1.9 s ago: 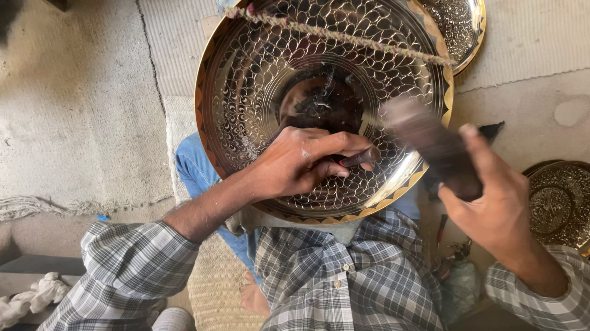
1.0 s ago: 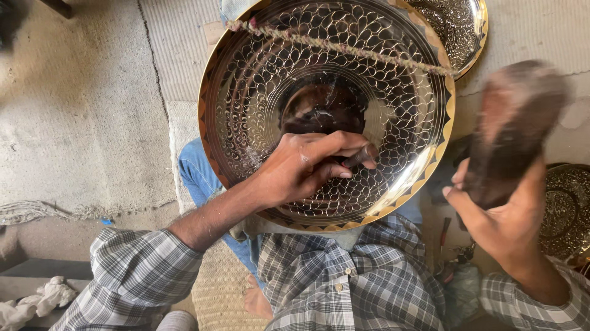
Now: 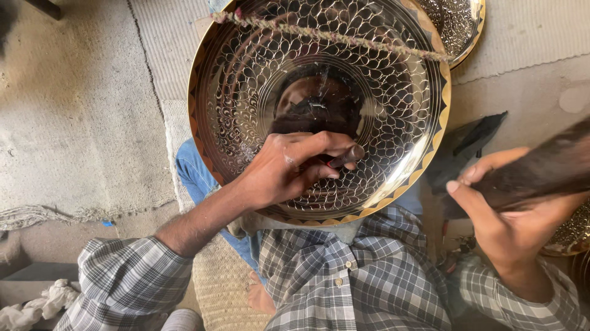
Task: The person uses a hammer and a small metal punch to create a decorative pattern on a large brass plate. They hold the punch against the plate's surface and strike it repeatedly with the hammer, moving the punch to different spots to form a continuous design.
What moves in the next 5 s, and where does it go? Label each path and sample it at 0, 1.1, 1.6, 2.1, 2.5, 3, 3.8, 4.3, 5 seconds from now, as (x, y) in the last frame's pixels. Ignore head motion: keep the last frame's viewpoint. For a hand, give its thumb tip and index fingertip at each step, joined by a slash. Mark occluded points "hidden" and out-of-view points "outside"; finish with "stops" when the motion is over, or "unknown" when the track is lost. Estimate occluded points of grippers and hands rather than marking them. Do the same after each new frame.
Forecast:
dark wooden mallet stick: (525, 177) (463, 136) (411, 153) (455, 139) (493, 123) (476, 188) (453, 162) (402, 171) (448, 156)
small metal punch: (346, 157) (348, 160) (348, 161) (346, 148) (354, 153) (326, 144) (345, 163) (340, 166) (347, 165)
left hand: (345, 169)/(360, 138) (339, 168)/(362, 145) (339, 167)/(364, 147) (343, 155)/(366, 129) (334, 163)/(355, 138) (333, 155)/(350, 111) (335, 171)/(359, 146) (337, 170)/(363, 150) (332, 175)/(351, 152)
right hand: (457, 180)/(522, 155) (434, 183)/(477, 124) (442, 180)/(446, 133) (437, 182)/(471, 126) (438, 179)/(477, 119) (405, 196)/(429, 180) (427, 199)/(454, 163) (425, 196)/(445, 158) (431, 198)/(455, 150)

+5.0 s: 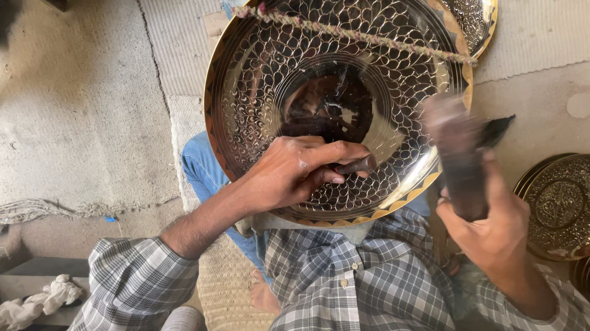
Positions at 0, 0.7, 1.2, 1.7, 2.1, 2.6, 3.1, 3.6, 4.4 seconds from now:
dark wooden mallet stick: (458, 158) (529, 154) (435, 166) (412, 164) (405, 164) (398, 163) (426, 138) (406, 158) (412, 149)
small metal punch: (357, 165) (355, 160) (333, 132) (324, 159) (323, 161) (322, 164) (332, 155) (328, 159) (322, 151)
left hand: (340, 176)/(362, 153) (344, 171)/(364, 148) (329, 143)/(351, 112) (321, 173)/(324, 145) (323, 174)/(326, 146) (325, 172)/(331, 144) (328, 170)/(334, 143) (325, 172)/(335, 139) (322, 165)/(329, 136)
right hand: (439, 200)/(467, 152) (455, 191)/(510, 161) (441, 204)/(465, 152) (449, 185)/(449, 147) (460, 181)/(456, 149) (441, 188)/(445, 136) (449, 192)/(441, 131) (451, 195)/(438, 141) (450, 185)/(449, 132)

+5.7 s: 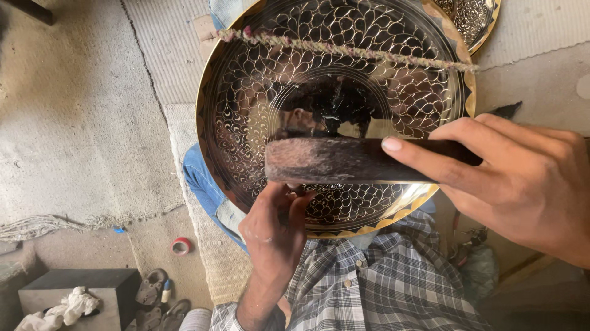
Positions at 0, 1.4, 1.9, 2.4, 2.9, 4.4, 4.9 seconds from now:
dark wooden mallet stick: (369, 160) (362, 134) (361, 158) (366, 139) (370, 152) (343, 152) (346, 147)
left hand: (303, 196)/(285, 179) (301, 189)/(283, 173) (305, 189)/(284, 166) (306, 190)/(289, 167) (303, 190)/(283, 174) (309, 205)/(279, 182) (310, 205)/(283, 183)
right hand: (433, 172)/(388, 146) (422, 165)/(374, 125) (429, 164)/(373, 127) (433, 162)/(378, 123) (436, 167)/(383, 123) (420, 160)/(364, 122) (424, 155)/(352, 130)

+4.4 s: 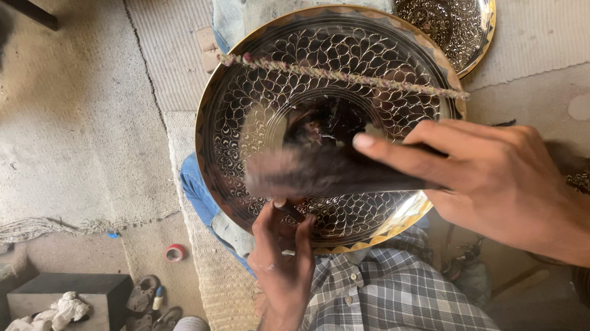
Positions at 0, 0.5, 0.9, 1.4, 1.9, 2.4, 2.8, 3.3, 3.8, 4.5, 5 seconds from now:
dark wooden mallet stick: (341, 171) (344, 164) (342, 157) (346, 176) (343, 178) (342, 183) (358, 171) (355, 156) (358, 174) (356, 167) (351, 160)
right hand: (416, 180)/(362, 145) (420, 174)/(350, 148) (424, 174)/(349, 144) (429, 172)/(349, 150) (419, 176)/(354, 146) (424, 170)/(358, 145) (443, 167)/(373, 152) (426, 177)/(365, 142) (440, 177)/(364, 147) (437, 177)/(368, 141) (422, 172)/(366, 132)

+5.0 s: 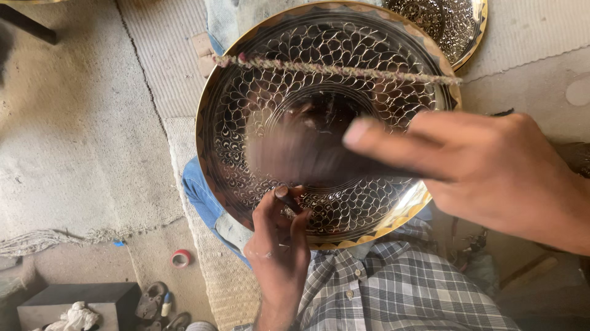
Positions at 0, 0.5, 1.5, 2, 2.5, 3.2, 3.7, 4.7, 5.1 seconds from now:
dark wooden mallet stick: (343, 155) (417, 124) (386, 183) (397, 166) (392, 180) (394, 172) (388, 178) (389, 175) (394, 177)
small metal punch: (289, 200) (301, 193) (312, 198) (315, 191) (314, 197) (317, 193) (299, 183) (316, 186) (318, 188)
left hand: (305, 213)/(279, 190) (312, 213)/(292, 172) (315, 209)/(305, 181) (316, 212)/(310, 177) (317, 210)/(311, 180) (316, 210)/(316, 178) (310, 201)/(296, 169) (313, 199)/(316, 172) (313, 201)/(318, 176)
right hand: (415, 164)/(355, 126) (443, 242)/(426, 143) (433, 212)/(411, 164) (435, 211)/(417, 161) (443, 210)/(418, 165) (442, 208)/(416, 157) (438, 215)/(415, 165) (429, 210)/(411, 166) (431, 211)/(421, 167)

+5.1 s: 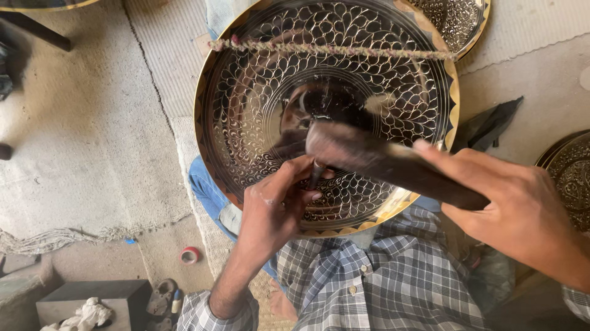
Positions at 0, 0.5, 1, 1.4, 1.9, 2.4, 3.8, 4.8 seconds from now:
dark wooden mallet stick: (395, 165) (397, 157) (397, 162) (395, 162) (399, 146) (410, 155) (400, 172) (432, 129)
left hand: (312, 188)/(317, 162) (310, 189)/(319, 160) (312, 192)/(321, 162) (310, 187)/(315, 161) (310, 187)/(309, 158) (311, 194)/(303, 155) (308, 194)/(318, 158) (306, 191)/(313, 159)
right hand: (433, 199)/(421, 153) (436, 195)/(428, 141) (437, 200)/(423, 149) (441, 199)/(425, 148) (436, 190)/(426, 135) (455, 200)/(442, 142) (448, 210)/(421, 160) (445, 190)/(445, 130)

